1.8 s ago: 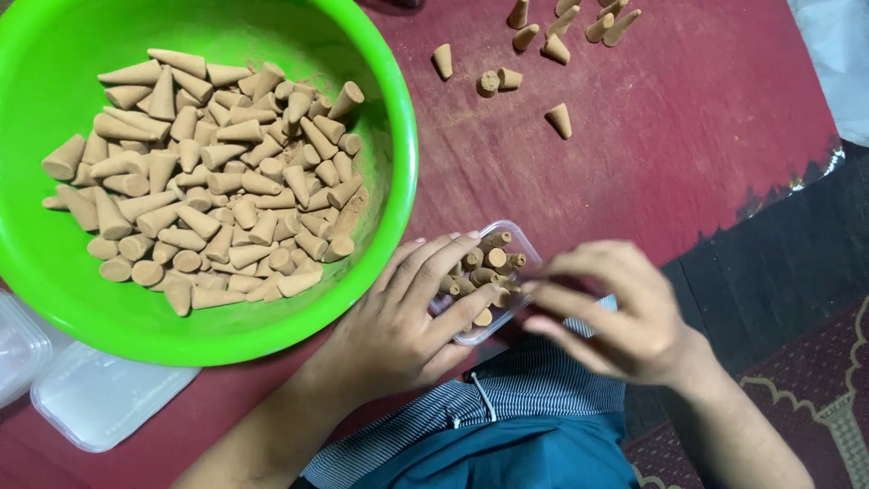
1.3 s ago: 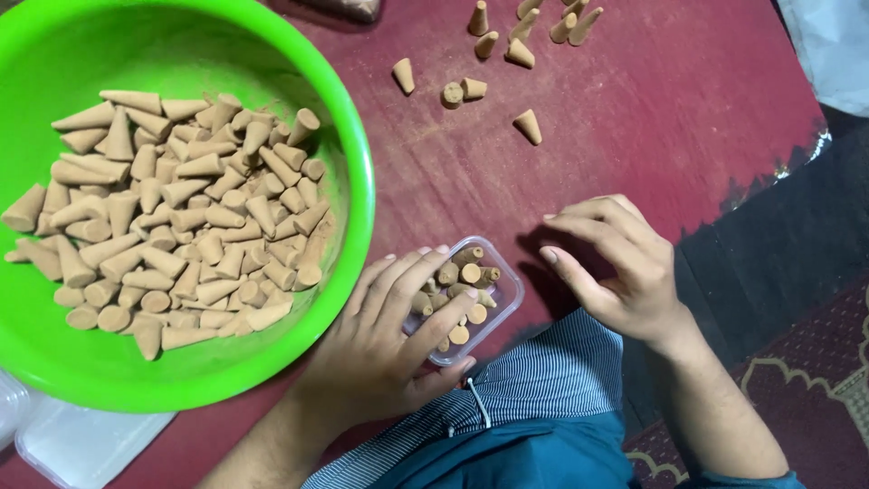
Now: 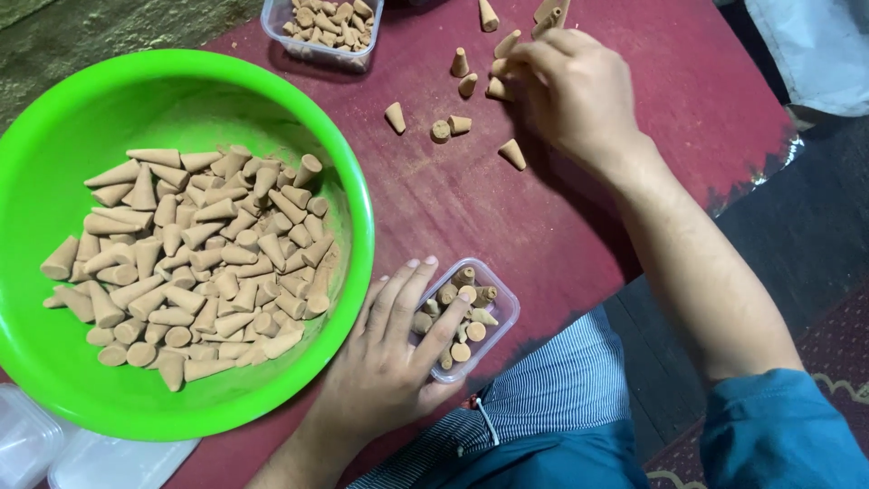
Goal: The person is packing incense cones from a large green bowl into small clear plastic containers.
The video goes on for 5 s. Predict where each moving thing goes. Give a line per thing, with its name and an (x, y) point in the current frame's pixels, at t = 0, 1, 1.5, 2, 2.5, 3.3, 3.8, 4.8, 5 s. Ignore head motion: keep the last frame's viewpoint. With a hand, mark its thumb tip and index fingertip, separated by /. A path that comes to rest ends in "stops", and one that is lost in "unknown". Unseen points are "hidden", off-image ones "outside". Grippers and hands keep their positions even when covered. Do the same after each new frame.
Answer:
tan incense cone: (523, 57) (497, 305) (483, 311) (482, 314) (490, 313) (505, 306) (502, 309) hidden hidden
tan incense cone: (506, 43) (506, 43) (506, 43) (506, 43) (506, 43) (506, 43) (506, 43) (495, 302) (485, 309)
left hand: (466, 358)/(469, 296) (490, 359)/(491, 313) (488, 358)/(485, 319) (479, 356)/(481, 315) (475, 361)/(471, 312) (483, 364)/(477, 311) (459, 360)/(450, 294) (447, 371)/(436, 290) (450, 369)/(439, 293)
right hand: (500, 64)/(509, 63) (542, 325)/(508, 301) (521, 326)/(495, 311) (510, 334)/(494, 321) (512, 344)/(507, 322) (514, 332)/(512, 294) (524, 60)/(530, 19) (502, 323)/(506, 303) (489, 327)/(490, 307)

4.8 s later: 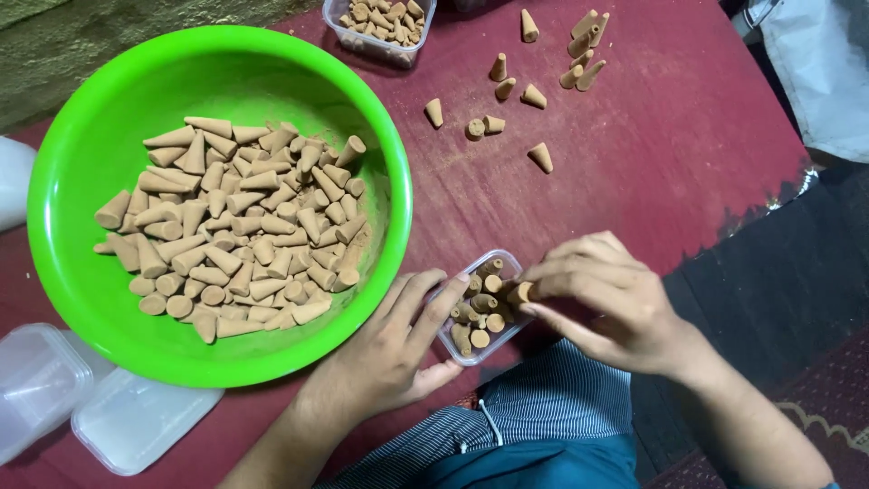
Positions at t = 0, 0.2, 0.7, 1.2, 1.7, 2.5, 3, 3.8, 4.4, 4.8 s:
tan incense cone: (520, 292) (509, 300) (503, 305) hidden hidden hidden hidden hidden hidden hidden
tan incense cone: (498, 67) (498, 67) (498, 67) (498, 67) (498, 67) (498, 67) (483, 177) (450, 400) (409, 411) (467, 398)
tan incense cone: (504, 90) (504, 90) (504, 90) (504, 90) (504, 90) (504, 90) hidden hidden (433, 439) (444, 431)
left hand: (464, 359)/(465, 277) (467, 357)/(467, 279) (463, 359)/(474, 284) (469, 362)/(472, 283) (470, 358)/(471, 281) (375, 397)/(358, 381) (379, 393)/(364, 380) outside/(429, 449) (405, 447)/(405, 412) (466, 427)/(470, 381)
right hand: (525, 312)/(532, 293) (512, 317)/(514, 297) (509, 326)/(508, 310) (541, 314)/(528, 277) (554, 297)/(539, 273) (553, 165)/(551, 112) (492, 88)/(481, 63) (468, 479)/(475, 466) (463, 466)/(451, 460) (486, 427)/(485, 395)

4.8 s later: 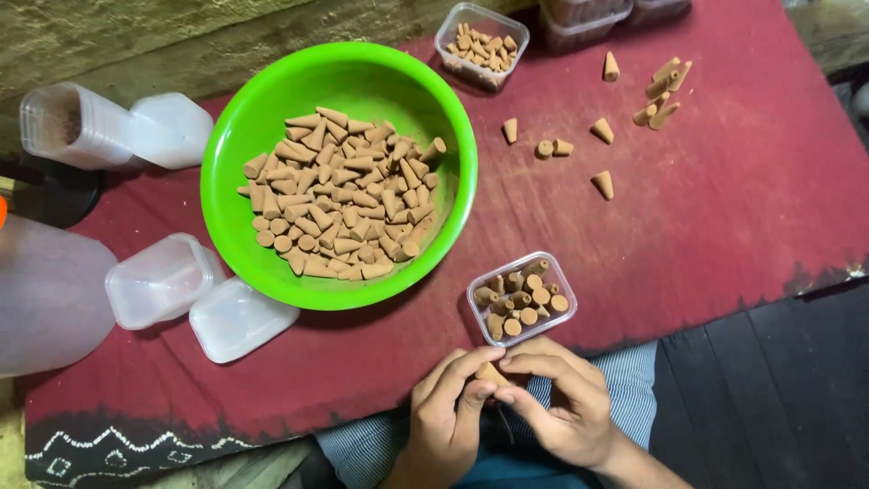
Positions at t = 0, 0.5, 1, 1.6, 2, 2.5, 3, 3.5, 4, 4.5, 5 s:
tan incense cone: (490, 374) (498, 381) (595, 314) (609, 281) (614, 282) (613, 282) (610, 279) (565, 302) (545, 306) stops
tan incense cone: (465, 390) (479, 379) (475, 326) (508, 303) (519, 286) stops
left hand: (483, 379)/(495, 350) (491, 389)/(490, 359) (468, 330)/(480, 300) (521, 304)/(517, 300) (530, 288)/(523, 284) (552, 321)/(522, 281) (548, 353)/(518, 289) (543, 334)/(522, 283) (534, 324)/(518, 281) (533, 327)/(514, 283) (537, 350)/(515, 289)
right hand: (501, 391)/(506, 364) (505, 388)/(510, 359) (599, 323)/(617, 308) (617, 282)/(635, 271) (621, 285)/(639, 273) (620, 284)/(636, 274) (613, 278)/(627, 269) (564, 310)/(569, 305) (548, 317)/(546, 314) (544, 325)/(539, 318) (603, 237)/(614, 205)

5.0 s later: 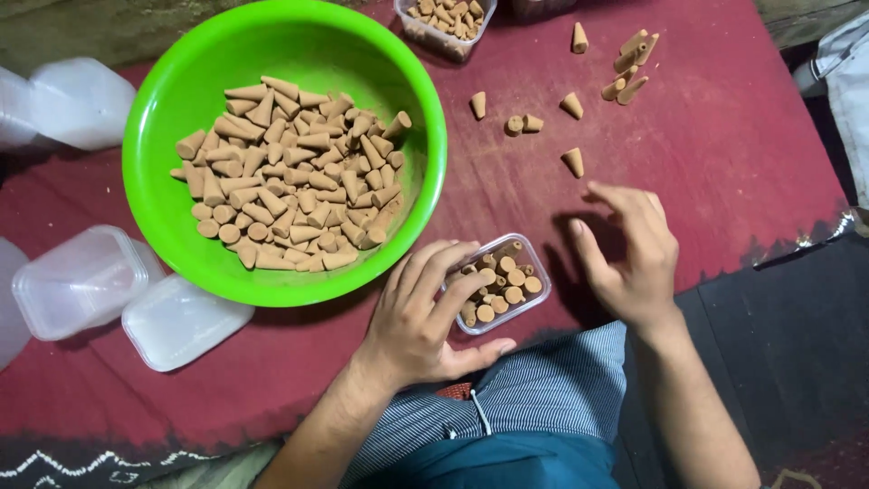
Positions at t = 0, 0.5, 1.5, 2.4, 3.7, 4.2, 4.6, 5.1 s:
tan incense cone: (573, 162) (577, 165) (564, 192) stops
slender tan incense cone: (631, 90) (631, 90) (627, 97) (597, 290) (464, 280) stops
left hand: (513, 340)/(489, 278) (504, 336)/(479, 274) (476, 313)/(462, 277) (431, 278)/(449, 271) (453, 272)/(455, 271) (447, 270)/(459, 273) (463, 277)/(461, 255) (465, 279)/(464, 254)
right hand: (575, 220)/(586, 186) (568, 173)/(568, 161) (629, 99)/(632, 93) (577, 298)/(592, 291) (476, 284)/(469, 286) (471, 303)/(470, 298) (482, 302)/(477, 294) (486, 294)/(481, 277)

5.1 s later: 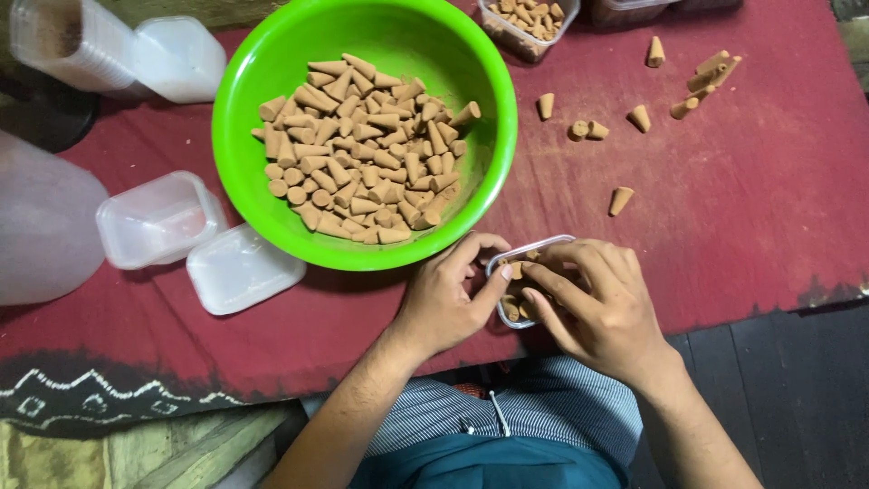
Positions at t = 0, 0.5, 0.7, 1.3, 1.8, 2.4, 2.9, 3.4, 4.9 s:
tan incense cone: hidden hidden hidden hidden hidden (344, 80) (435, 124) (426, 122) (507, 281)
left hand: (510, 272)/(513, 247) (510, 299)/(498, 257) (424, 230)/(430, 233) (327, 93)/(329, 89) (305, 100)/(325, 100) (340, 93)/(346, 80) (429, 150)/(431, 145) (340, 117)/(351, 184) (509, 317)/(518, 256)
right hand: (530, 289)/(527, 272) (580, 272)/(584, 254) (611, 243)/(619, 225) (617, 238)/(621, 225) (615, 241)/(620, 227) (630, 246)/(629, 236) (448, 130)/(438, 136) (428, 163)/(423, 140) (510, 292)/(506, 295)

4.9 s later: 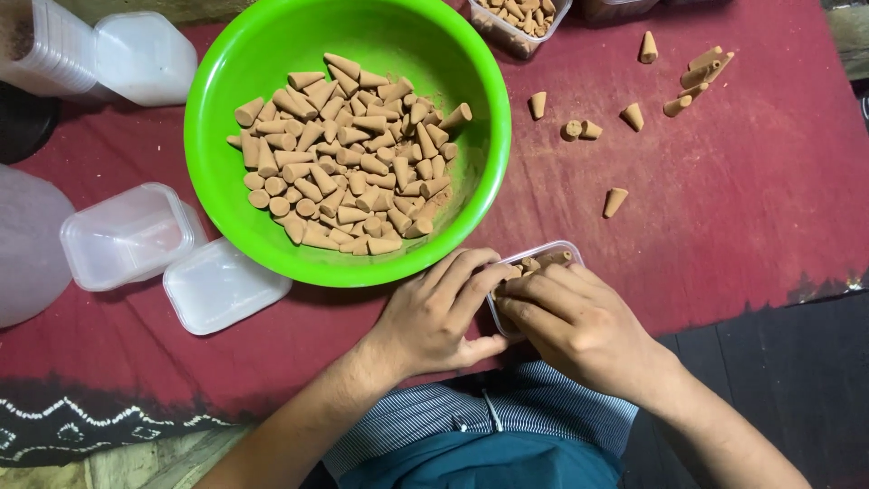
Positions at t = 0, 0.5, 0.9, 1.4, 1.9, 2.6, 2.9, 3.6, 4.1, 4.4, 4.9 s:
tan incense cone: hidden hidden hidden hidden (311, 131) (424, 213) (406, 163) (406, 205) (411, 222) (418, 229) (526, 297)
left hand: (506, 326)/(515, 266) (521, 341)/(501, 272) (424, 295)/(432, 282) (258, 165)/(311, 116) (308, 142)/(321, 120) (435, 247)/(425, 236) (384, 179)/(370, 209) (360, 218)/(383, 257) (414, 275)/(423, 226) (391, 237)/(425, 201) (521, 294)/(543, 234)
right hand: (509, 306)/(505, 308) (561, 292)/(547, 282) (626, 244)/(623, 240) (615, 242)/(613, 241) (622, 239)/(618, 239) (437, 201)/(431, 259) (414, 169)/(419, 231) (432, 191)/(431, 218) (433, 228)/(438, 226) (458, 225)/(485, 243) (540, 296)/(540, 284)

